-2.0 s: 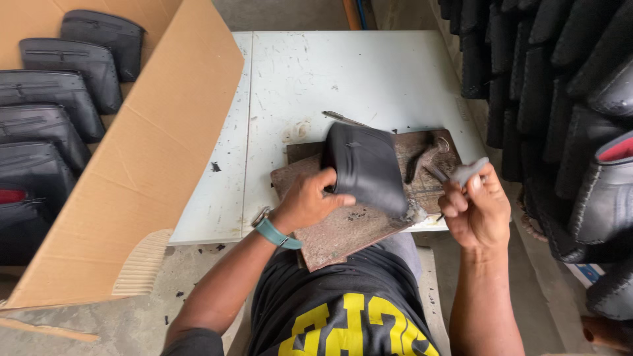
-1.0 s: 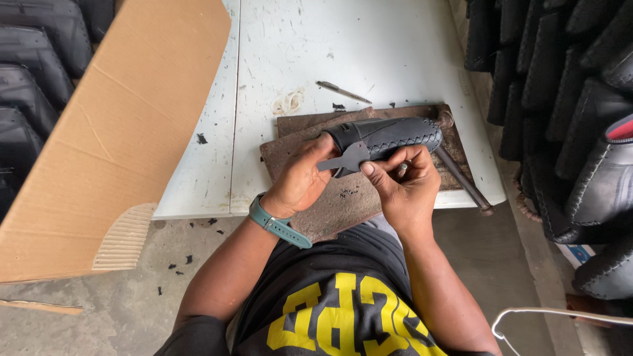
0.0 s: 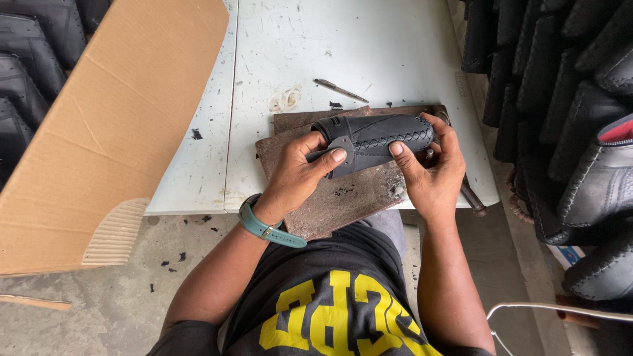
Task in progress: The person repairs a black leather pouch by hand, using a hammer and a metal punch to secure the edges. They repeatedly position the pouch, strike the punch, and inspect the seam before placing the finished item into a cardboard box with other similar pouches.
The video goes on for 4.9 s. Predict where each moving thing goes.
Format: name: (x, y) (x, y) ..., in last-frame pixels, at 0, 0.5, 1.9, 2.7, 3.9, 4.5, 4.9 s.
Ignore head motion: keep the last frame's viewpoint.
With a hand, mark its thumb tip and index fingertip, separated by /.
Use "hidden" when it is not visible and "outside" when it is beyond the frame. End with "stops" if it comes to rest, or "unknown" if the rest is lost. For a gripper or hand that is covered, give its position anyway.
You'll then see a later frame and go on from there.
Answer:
black leather pouch: (374, 140) (369, 146) (370, 127) (367, 129) (370, 139) (371, 133) (344, 123)
small flat gray template: (340, 153) (337, 157) (349, 143) (339, 146) (345, 142) (361, 138) (326, 136)
metal punch: (429, 154) (422, 166) hidden hidden (397, 137) (386, 134) (360, 147)
left hand: (344, 153)/(344, 154) (340, 156)/(338, 159) (351, 144)/(350, 149) (310, 127)/(336, 143) (351, 144)/(353, 134) (363, 143)/(366, 131) (329, 138)/(332, 123)
right hand: (392, 143)/(423, 117) (386, 154)/(421, 128) (353, 164)/(365, 133) (354, 156)/(355, 139) (411, 147)/(407, 138) (398, 144)/(396, 137) (361, 160)/(361, 130)

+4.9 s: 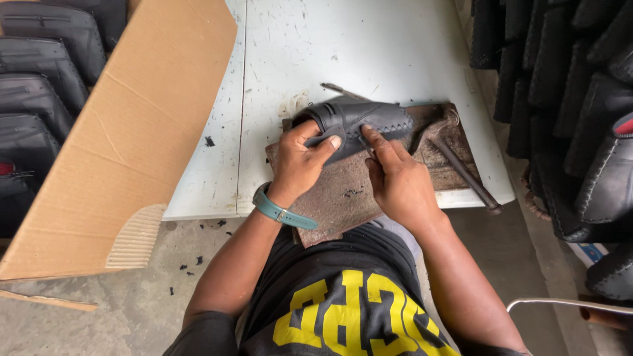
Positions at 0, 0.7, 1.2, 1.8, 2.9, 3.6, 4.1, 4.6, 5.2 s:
black leather pouch: (352, 125) (337, 122) (332, 115) (326, 118) (326, 106) (325, 120) (330, 150) (353, 114) (358, 134)
small flat gray template: (334, 138) (349, 147) (349, 144) (312, 132) (319, 125) (372, 119) (409, 126) (372, 163) (332, 159)
metal punch: (368, 147) (365, 149) (362, 150) (351, 164) (372, 194) (406, 125) (443, 134) (413, 151) (384, 164)
left hand: (338, 140)/(340, 125) (346, 151)/(350, 141) (349, 144)/(347, 139) (321, 133)/(318, 125) (330, 129)/(328, 121) (298, 117)/(305, 116) (285, 140)/(306, 140) (296, 121)/(324, 111) (312, 150)/(324, 155)
right hand: (370, 161)/(368, 131) (367, 156)/(368, 154) (364, 149)/(360, 149) (349, 171)/(349, 162) (362, 171)/(348, 155) (383, 141)/(385, 140) (416, 140)/(422, 147) (385, 165)/(388, 141) (347, 167)/(367, 171)

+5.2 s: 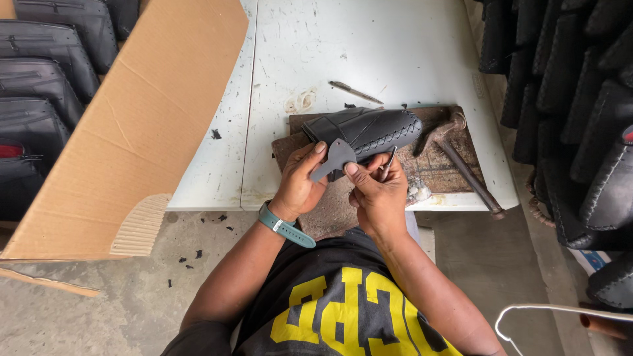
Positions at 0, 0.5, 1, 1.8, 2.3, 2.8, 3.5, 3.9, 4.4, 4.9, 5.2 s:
black leather pouch: (364, 133) (364, 134) (365, 134) (365, 131) (360, 129) (322, 123) (305, 105) (324, 110) (330, 107) (325, 108) (335, 106)
small flat gray template: (337, 157) (341, 158) (339, 147) (337, 142) (336, 139) (337, 140) (317, 123) (329, 126) (341, 124) (349, 125) (358, 134)
metal punch: (389, 164) (386, 170) (431, 164) (433, 149) (431, 137) (375, 132) (350, 169) (337, 148) (348, 141) (359, 144) (364, 145)
left hand: (317, 148)/(329, 153) (327, 167)/(341, 141) (341, 151)/(347, 138) (341, 141)/(344, 128) (339, 135)/(343, 123) (337, 142)/(339, 131) (321, 123)/(318, 117) (333, 129)/(330, 127) (344, 126)/(340, 120) (348, 127)/(341, 137) (355, 136)/(353, 134)
right hand: (352, 166)/(372, 171) (353, 170)/(367, 162) (397, 158)/(414, 152) (389, 142)/(423, 123) (425, 142)/(429, 109) (358, 148)/(356, 135) (352, 174)/(350, 156) (347, 155)/(346, 144) (355, 149)/(353, 141) (363, 146)/(360, 145) (369, 142)/(357, 144)

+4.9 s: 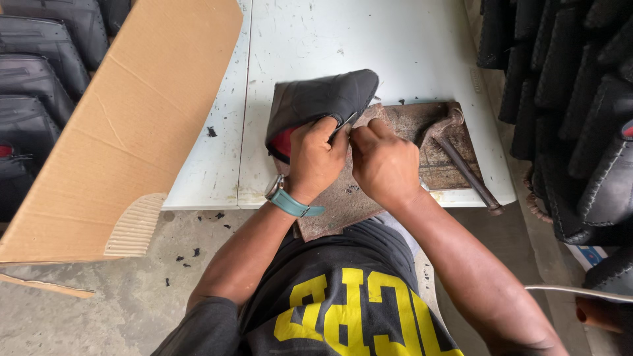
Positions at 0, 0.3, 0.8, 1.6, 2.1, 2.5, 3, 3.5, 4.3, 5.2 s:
black leather pouch: (321, 105) (332, 103) (321, 96) (323, 102) (333, 140) (336, 151) (316, 163) (315, 138) (308, 233) (306, 233)
small flat gray template: (346, 122) (356, 130) (326, 120) (360, 118) (391, 115) stops
metal punch: (356, 140) (361, 141) (351, 135) (405, 108) (442, 89) (382, 94) (372, 94) (341, 34) (264, 144) (283, 102)
left hand: (345, 123)/(338, 134) (352, 132)/(350, 131) (325, 124)/(320, 123) (292, 112)/(288, 82) (299, 132)/(295, 110) (329, 120)/(330, 129) (367, 99)/(360, 106) (339, 30)/(334, 46) (263, 105)/(258, 114) (294, 102)/(288, 98)
right hand: (360, 143)/(357, 142) (366, 139)/(354, 141) (326, 135)/(328, 139) (418, 114)/(430, 111) (437, 80)/(421, 77) (389, 85)/(393, 83) (382, 86)/(384, 86) (308, 168)/(339, 107) (341, 187)/(339, 191) (345, 187)/(341, 192)

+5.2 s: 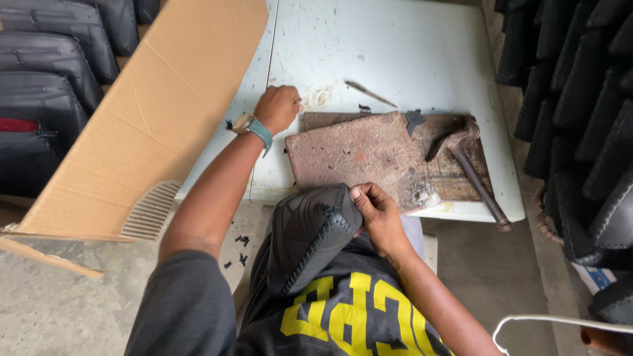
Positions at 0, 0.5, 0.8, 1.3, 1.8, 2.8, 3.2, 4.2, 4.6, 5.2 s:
black leather pouch: (312, 233) (310, 232) (313, 240) (264, 236) (294, 242) (294, 245) (291, 253) (294, 253) (318, 255) (300, 246)
metal punch: (300, 103) (299, 112) (298, 120) stops
reddish-brown square pad: (354, 162) (354, 162) (354, 162) (347, 171) (362, 183) (362, 172) stops
left hand: (310, 104)/(305, 99) (326, 118)/(322, 101) (311, 262)/(325, 210) (269, 281)/(288, 233) (288, 315)/(320, 276) (274, 294)/(306, 271) (255, 272)/(296, 275) (270, 274)/(291, 245) (295, 282)/(309, 259) (305, 131)/(294, 129)
right hand: (355, 191)/(349, 197) (354, 191)/(349, 197) (354, 212)/(369, 185) (373, 233)/(386, 201) (405, 238)/(410, 210) (332, 249)/(334, 227) (323, 252)/(330, 247) (312, 242)/(324, 236) (331, 246)/(343, 238) (336, 230)/(341, 224)

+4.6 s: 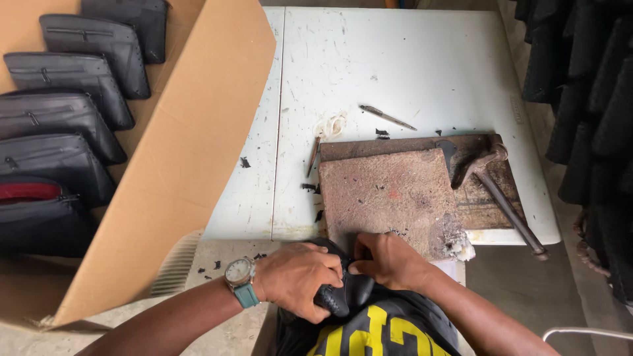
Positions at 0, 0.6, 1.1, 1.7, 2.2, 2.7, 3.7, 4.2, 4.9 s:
black leather pouch: (341, 282) (322, 271) (330, 259) (329, 262) (326, 266) (327, 269) (325, 270) (326, 272) (331, 274)
metal punch: (314, 156) (314, 147) (363, 305) (356, 284) (286, 249) (298, 234) (335, 218) (336, 225) (347, 238)
left hand: (321, 314)/(333, 286) (319, 152)/(307, 150) (353, 300)/(349, 293) (341, 284)/(334, 276) (294, 251)/(300, 245) (306, 237)/(307, 229) (341, 215)/(338, 213) (341, 229)/(336, 225) (349, 245)/(344, 238)
right hand: (354, 271)/(365, 262) (358, 254)/(362, 246) (363, 252)/(366, 247) (416, 245)/(433, 222) (357, 291)/(342, 264) (363, 289)/(349, 261) (365, 290)/(354, 260) (365, 292)/(354, 262) (498, 190)/(519, 172)

